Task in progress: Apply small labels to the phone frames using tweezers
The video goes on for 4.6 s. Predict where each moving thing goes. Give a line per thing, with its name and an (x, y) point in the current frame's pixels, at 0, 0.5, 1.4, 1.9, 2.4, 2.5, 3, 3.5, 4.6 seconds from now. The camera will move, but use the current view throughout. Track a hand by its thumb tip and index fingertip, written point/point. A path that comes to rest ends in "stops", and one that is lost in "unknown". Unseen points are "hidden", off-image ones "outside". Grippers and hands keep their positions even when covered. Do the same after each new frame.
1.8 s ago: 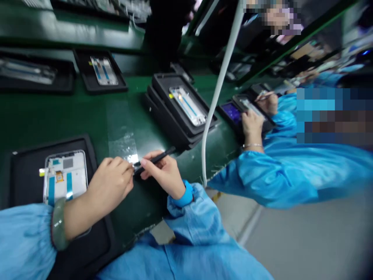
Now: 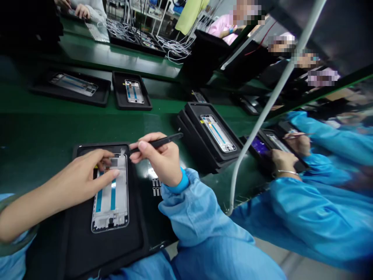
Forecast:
black tweezers: (155, 144) (124, 150) (120, 156) (127, 150) (120, 152) (119, 153) (116, 154) stops
small silver label: (122, 152) (101, 161) (98, 168) hidden hidden hidden hidden hidden hidden
left hand: (118, 171)/(113, 164) (102, 195)/(93, 176) (101, 195)/(97, 175) (101, 192)/(100, 172) (103, 192)/(100, 170) (103, 192)/(100, 169) (103, 191)/(100, 169) stops
right hand: (137, 143)/(138, 142) (109, 151)/(117, 151) (103, 159)/(110, 159) (106, 154)/(112, 153) (105, 156)/(109, 150) (104, 157)/(107, 152) (104, 158)/(103, 153) (103, 159)/(105, 154) (100, 159)/(102, 157)

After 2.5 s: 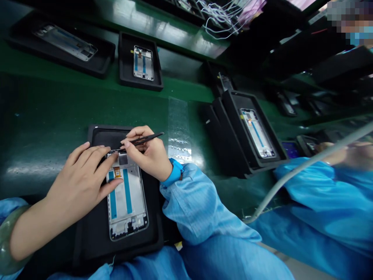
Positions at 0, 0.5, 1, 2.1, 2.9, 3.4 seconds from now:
black tweezers: (140, 141) (136, 141) (137, 141) (135, 140) (154, 127) (165, 102)
black tray with phone frame: (122, 192) (122, 192) (122, 192) (122, 192) (122, 192) (127, 142)
black tray with phone frame: (140, 62) (140, 62) (140, 62) (140, 62) (140, 62) (108, 36)
left hand: (118, 179)/(116, 154) (118, 178)/(116, 155) (118, 178)/(115, 155) (118, 179)/(114, 157) (119, 136)/(115, 118) (106, 76)/(103, 64)
right hand: (124, 143)/(127, 137) (123, 144)/(122, 138) (122, 145)/(125, 140) (118, 144)/(121, 142) (147, 125)/(139, 120) (162, 105)/(162, 108)

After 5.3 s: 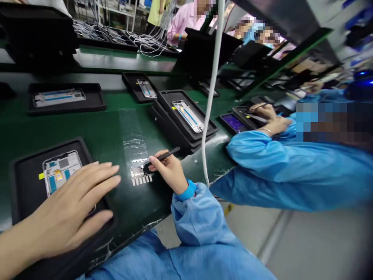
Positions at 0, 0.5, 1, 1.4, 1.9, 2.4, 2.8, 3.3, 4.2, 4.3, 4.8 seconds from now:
black tweezers: (162, 158) (159, 162) (156, 164) (163, 165) (159, 162) (157, 154) (159, 144) (114, 150) (93, 152) (94, 152) (89, 137)
small silver label: hidden hidden hidden hidden hidden hidden (140, 150) (84, 161) (71, 169) (71, 169) (66, 154)
right hand: (150, 158)/(154, 159) (147, 162)/(151, 163) (145, 165)/(150, 166) (152, 161)/(155, 165) (150, 158)/(152, 159) (145, 154)/(150, 153) (150, 140)/(151, 141) (90, 156)/(95, 148) (71, 164)/(79, 153) (71, 166)/(78, 156) (71, 139)/(80, 139)

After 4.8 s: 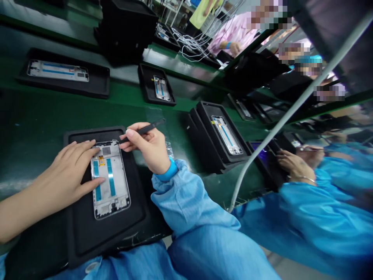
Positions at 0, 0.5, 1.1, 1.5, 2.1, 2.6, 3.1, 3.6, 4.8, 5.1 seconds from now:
black tweezers: (140, 132) (121, 142) (121, 144) (120, 144) (127, 138) (122, 143) (120, 145) (117, 145) stops
small silver label: (114, 143) (102, 158) (102, 158) (102, 158) hidden hidden hidden hidden hidden hidden
left hand: (104, 181)/(99, 151) (105, 196)/(102, 168) (103, 193)/(101, 167) (102, 192)/(105, 164) (103, 189)/(103, 163) stops
right hand: (126, 130)/(127, 131) (104, 147)/(110, 145) (103, 151)/(107, 148) (102, 151)/(107, 148) (108, 142)/(111, 139) (107, 149)/(108, 144) (105, 150)/(105, 148) (105, 149)/(103, 147) (103, 150)/(103, 148) (101, 152)/(102, 149)

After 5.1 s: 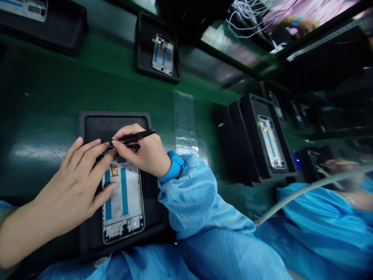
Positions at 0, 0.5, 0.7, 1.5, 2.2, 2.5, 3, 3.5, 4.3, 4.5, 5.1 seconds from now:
black tweezers: (133, 138) (140, 136) (135, 143) (140, 120) (182, 60) (279, 74) (214, 181) (207, 179) (190, 160) (178, 143) (146, 143)
black tray with phone frame: (120, 187) (120, 187) (120, 187) (121, 186) (137, 45) (113, 31) stops
black tray with phone frame: (159, 51) (159, 51) (159, 51) (148, 45) (134, 98) (126, 128) (109, 190) stops
small silver label: hidden hidden hidden hidden hidden hidden hidden hidden (146, 167) (139, 150) (118, 151)
left hand: (113, 183)/(116, 152) (113, 184)/(114, 151) (114, 185)/(114, 152) (137, 69)/(137, 67) unknown
right hand: (114, 143)/(115, 139) (119, 139)/(118, 136) (117, 142)/(116, 141) (140, 127)/(134, 111) (178, 63)/(176, 70) (266, 51)/(225, 84) (197, 174)/(199, 175) (194, 174)/(192, 174) (170, 161)/(163, 151) (161, 142)/(155, 137) (122, 142)/(127, 142)

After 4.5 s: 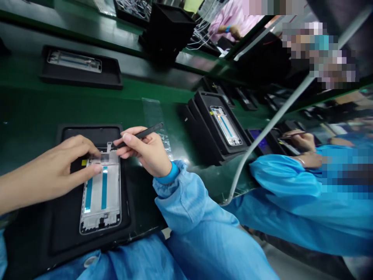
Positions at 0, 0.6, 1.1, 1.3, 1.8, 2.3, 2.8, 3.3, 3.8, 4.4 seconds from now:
black tweezers: (138, 136) (120, 144) (118, 146) (119, 146) (119, 147) (116, 148) (118, 135) (112, 142) (112, 141) (110, 139)
small silver label: (109, 146) (97, 154) (96, 155) (96, 155) (96, 155) hidden hidden hidden hidden hidden
left hand: (100, 168)/(101, 156) (91, 197)/(91, 164) (90, 194)/(91, 163) (90, 195)/(92, 163) (91, 191)/(92, 164) (93, 185)/(97, 160) (95, 185)/(97, 158) stops
right hand: (123, 136)/(121, 135) (99, 145)/(105, 146) (98, 149)/(101, 145) (98, 149)/(101, 146) (99, 150)/(100, 146) (97, 153)/(98, 148) (98, 140)/(101, 131) (97, 145)/(95, 139) (97, 146)/(94, 140) (96, 144)/(92, 137)

